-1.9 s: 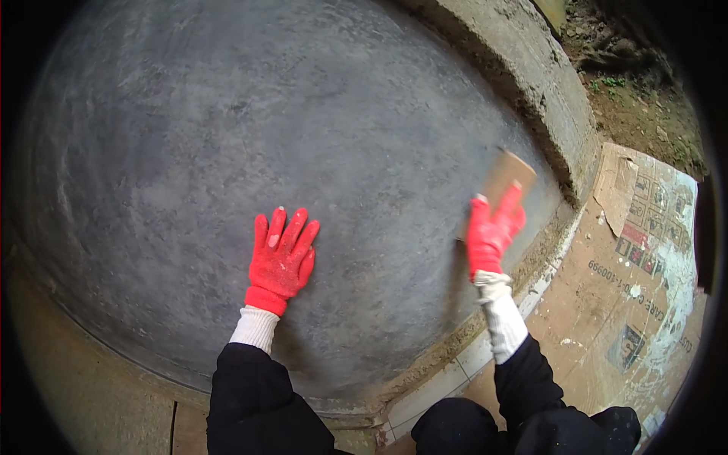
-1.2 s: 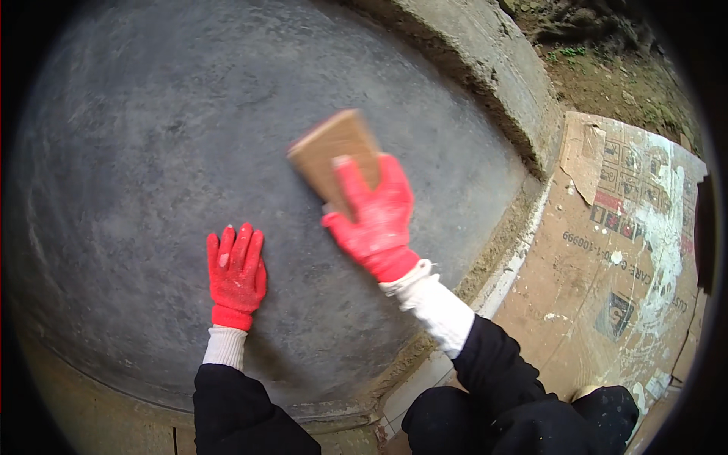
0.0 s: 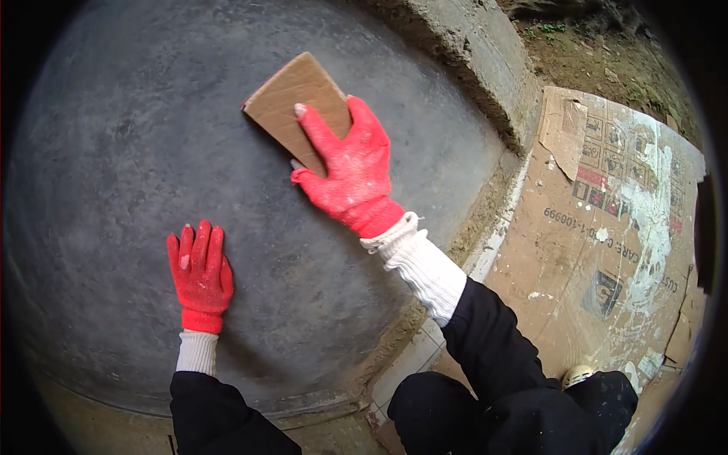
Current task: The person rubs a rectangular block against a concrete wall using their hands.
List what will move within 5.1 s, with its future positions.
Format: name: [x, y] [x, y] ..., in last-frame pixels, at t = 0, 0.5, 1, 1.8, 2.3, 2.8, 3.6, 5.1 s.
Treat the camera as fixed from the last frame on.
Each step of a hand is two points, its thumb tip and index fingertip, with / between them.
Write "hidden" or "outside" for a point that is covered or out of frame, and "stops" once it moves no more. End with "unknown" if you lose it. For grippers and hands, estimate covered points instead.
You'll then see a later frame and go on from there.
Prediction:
brown rectangular sanding block: [307, 116] [371, 123] [424, 144] [350, 329] [376, 278] [385, 234] [301, 238] [347, 99]
left hand: [216, 253]/[215, 224] [214, 252]/[214, 225] [215, 253]/[216, 224] [215, 245]/[218, 217] [214, 248]/[219, 221] [216, 251]/[219, 223] [211, 270]/[188, 235] [207, 258]/[186, 229]
right hand: [303, 166]/[308, 105] [350, 158]/[380, 107] [396, 164]/[437, 130] [361, 332]/[341, 327] [363, 303]/[376, 276] [370, 263]/[383, 230] [317, 267]/[298, 237] [355, 147]/[367, 94]

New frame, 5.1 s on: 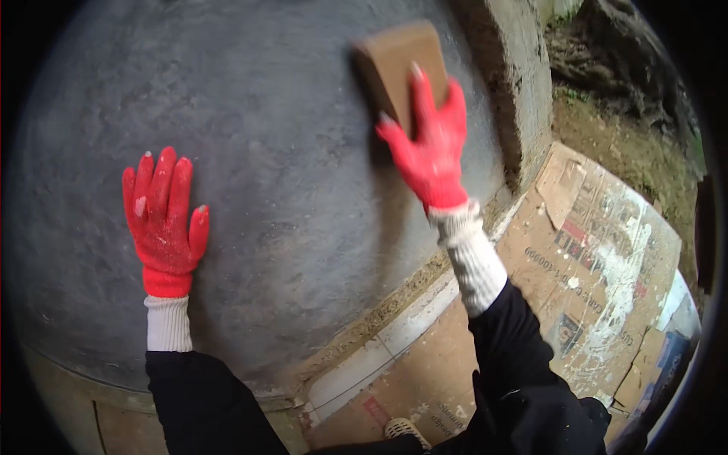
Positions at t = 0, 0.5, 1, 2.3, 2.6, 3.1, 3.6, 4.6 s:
brown rectangular sanding block: [407, 82] [376, 9] [408, 46] [386, 6] [436, 59] outside [427, 59] [474, 138]
left hand: [194, 196]/[182, 151] [175, 220]/[134, 211] [265, 225]/[226, 213] unknown
right hand: [394, 131]/[430, 85] [352, 41]/outside [385, 73]/[408, 5] [375, 46]/outside [417, 92]/[437, 31] outside [411, 92]/[432, 28] [453, 164]/[483, 114]

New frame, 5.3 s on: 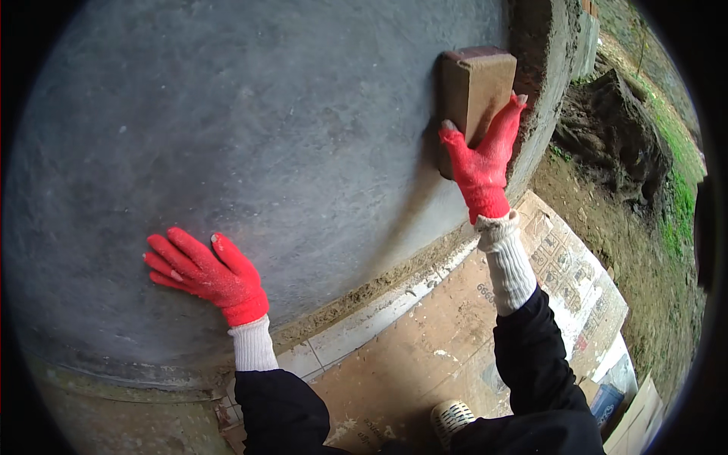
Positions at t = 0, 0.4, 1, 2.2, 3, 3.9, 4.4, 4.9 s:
brown rectangular sanding block: [477, 108] [469, 182] [465, 171] [475, 151] [483, 126] [475, 133] outside outside
right hand: [440, 133]/[516, 102] [436, 196]/[497, 161] [429, 195]/[491, 157] [438, 171]/[502, 135] [442, 155]/[510, 121] [441, 156]/[498, 117] outside unknown

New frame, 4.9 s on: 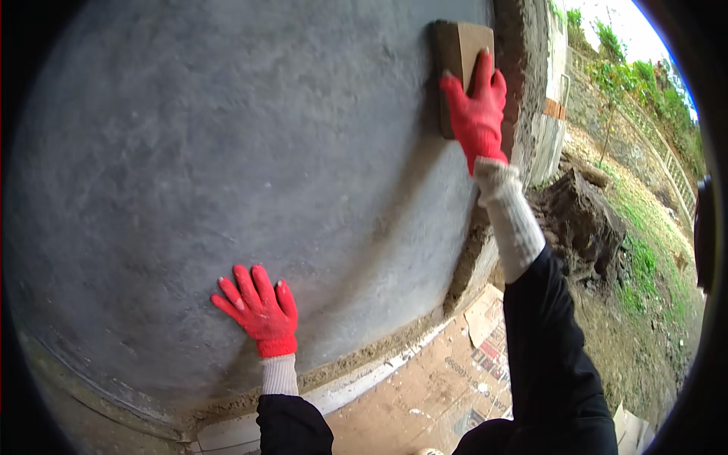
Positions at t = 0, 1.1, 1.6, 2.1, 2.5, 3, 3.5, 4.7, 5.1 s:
brown rectangular sanding block: [464, 77] [450, 240] [433, 270] [420, 219] [445, 104] [389, 291] [380, 334] [366, 267] [374, 207]
left hand: [278, 279]/[253, 263] [267, 280]/[239, 262] [272, 282]/[244, 265] [281, 281]/[256, 263] [279, 284]/[252, 264] [247, 285]/[204, 264] [226, 280]/[170, 261] [152, 324]/[99, 297] [183, 310]/[122, 286]
right hand: [442, 86]/[486, 62] [423, 257]/[463, 229] [406, 287]/[443, 259] [404, 244]/[421, 207] [418, 130]/[454, 88] [398, 295]/[392, 285] [381, 333]/[369, 334] [366, 288]/[373, 265] [375, 255]/[378, 222]

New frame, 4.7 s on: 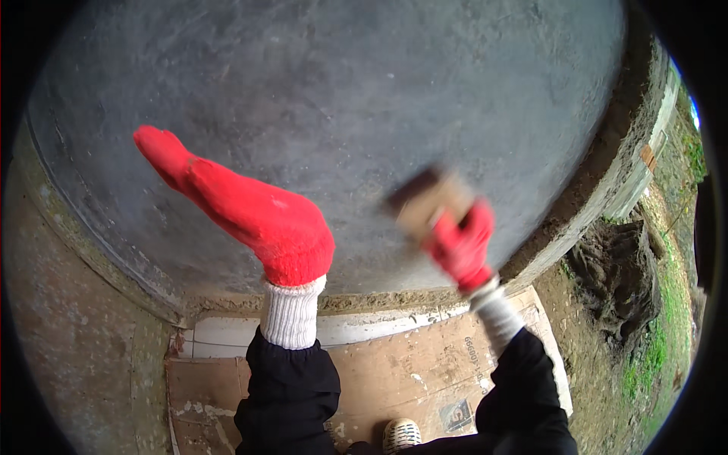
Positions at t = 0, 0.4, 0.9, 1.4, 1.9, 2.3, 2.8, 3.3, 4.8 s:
brown rectangular sanding block: [435, 209] [468, 150] [420, 164] [452, 91] outside [442, 139] [435, 180] [379, 264] [392, 180]
left hand: [200, 166]/[145, 133] [245, 162]/[179, 125] [360, 211]/[343, 161] [467, 162]/[449, 102] [485, 57]/outside [454, 174]/[457, 127] [420, 199]/[446, 169] [384, 254]/[407, 252] [385, 217]/[406, 193]
right hand: [426, 231]/[443, 210] [450, 199]/[470, 165] [411, 206]/[427, 165] [460, 99]/[505, 63] [534, 141]/[537, 124] [541, 158]/[536, 146] [589, 165]/[582, 148] [636, 184]/[628, 163] [619, 165]/[613, 148]

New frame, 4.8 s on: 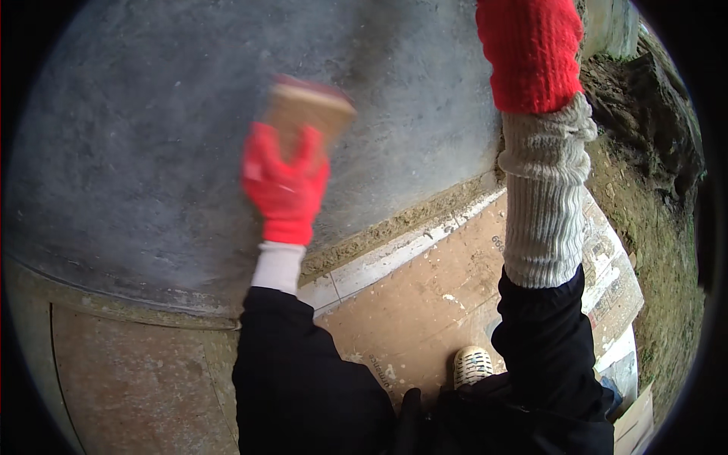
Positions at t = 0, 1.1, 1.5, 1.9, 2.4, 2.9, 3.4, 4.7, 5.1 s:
brown rectangular sanding block: [303, 125] outside [260, 85] [226, 111] [312, 169] [279, 89] [284, 114] [114, 82] [229, 157]
left hand: [323, 158]/[316, 130] [209, 7]/outside [281, 117]/[282, 76] [242, 119]/[214, 70] [82, 294]/[76, 269] [107, 299]/[94, 278] [109, 297]/[95, 283] [124, 352]/[119, 336] [108, 359]/[103, 352]
right hand: outside outside [337, 25]/outside [285, 117]/[225, 78] [335, 167]/[300, 158] [307, 131]/[270, 104] [319, 158]/[279, 142] [148, 104]/[99, 78] [258, 170]/[217, 158]

